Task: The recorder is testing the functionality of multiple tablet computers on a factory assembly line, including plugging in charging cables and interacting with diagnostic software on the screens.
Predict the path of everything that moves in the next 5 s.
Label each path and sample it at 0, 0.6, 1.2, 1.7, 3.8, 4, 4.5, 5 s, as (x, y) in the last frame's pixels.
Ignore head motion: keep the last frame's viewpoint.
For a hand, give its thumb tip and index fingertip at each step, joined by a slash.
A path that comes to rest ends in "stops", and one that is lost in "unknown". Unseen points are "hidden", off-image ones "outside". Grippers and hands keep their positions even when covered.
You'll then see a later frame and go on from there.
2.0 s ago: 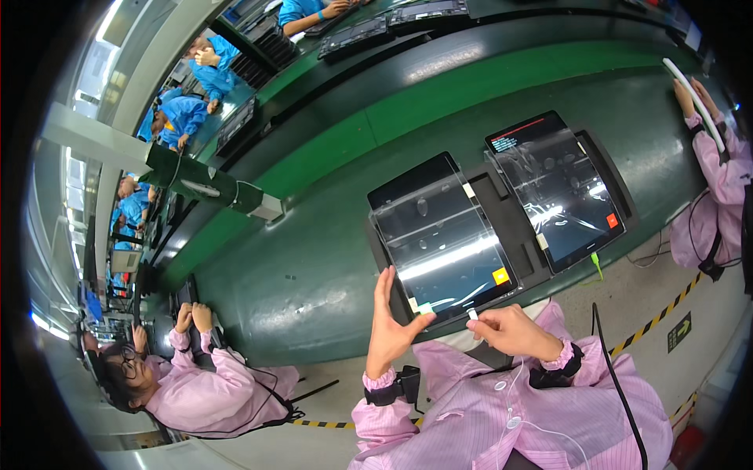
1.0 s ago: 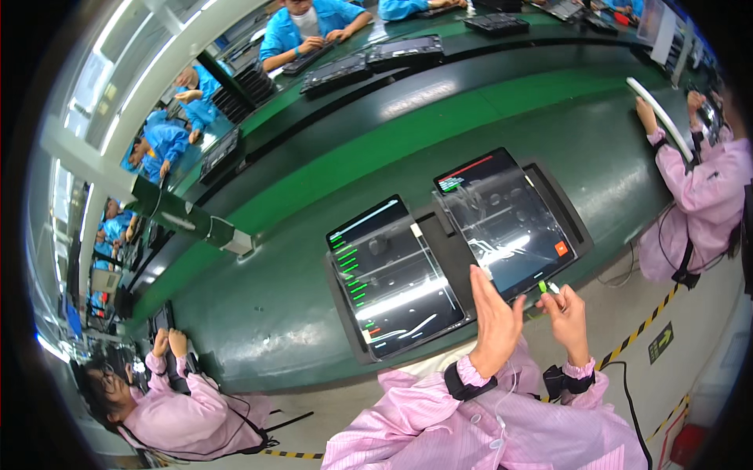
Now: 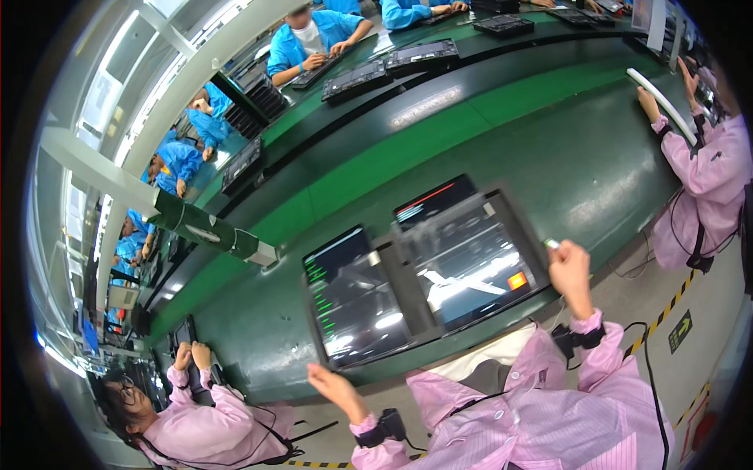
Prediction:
white and green test cable plugs: (552, 244) (416, 318) (505, 271) (501, 271) (487, 275) (488, 272) (487, 275) (480, 278)
black foam tray for two tablets: (418, 273) (225, 325) stops
left hand: (311, 367)/(314, 363) (328, 357)/(316, 357) (499, 261)/(494, 256) (493, 257)/(490, 254) (476, 261)/(474, 258) (476, 261)/(475, 257) (474, 263)/(473, 260) (470, 269)/(468, 264)
right hand: (553, 250)/(559, 257) (420, 324)/(433, 331) (502, 275)/(515, 288) (496, 273)/(512, 288) (485, 284)/(494, 292) (488, 282)/(495, 291) (487, 284)/(495, 292) (482, 285)/(489, 294)

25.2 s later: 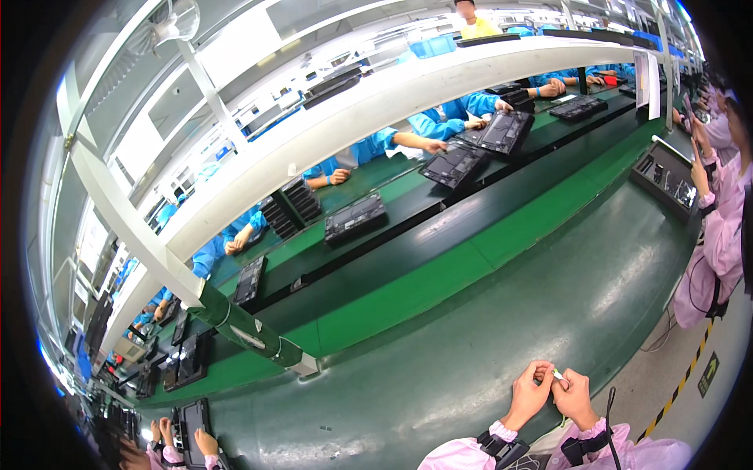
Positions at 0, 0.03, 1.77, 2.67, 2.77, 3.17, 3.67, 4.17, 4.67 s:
white and green test cable plugs: (558, 375) (558, 375) (558, 376) (557, 375) (555, 375) (550, 377) (608, 356) stops
black foam tray for two tablets: (665, 179) (665, 179) (665, 179) (665, 179) (665, 179) (665, 179) (591, 224) stops
left hand: (550, 370)/(548, 364) (550, 370)/(548, 364) (551, 370)/(549, 365) (549, 370)/(548, 364) (549, 370)/(547, 364) (528, 356)/(520, 352) (528, 269)/(513, 268) stops
right hand: (556, 382)/(565, 389) (556, 382)/(565, 389) (558, 381)/(566, 390) (557, 382)/(566, 390) (556, 382)/(565, 390) (551, 385)/(560, 392) (597, 358)/(601, 376) stops

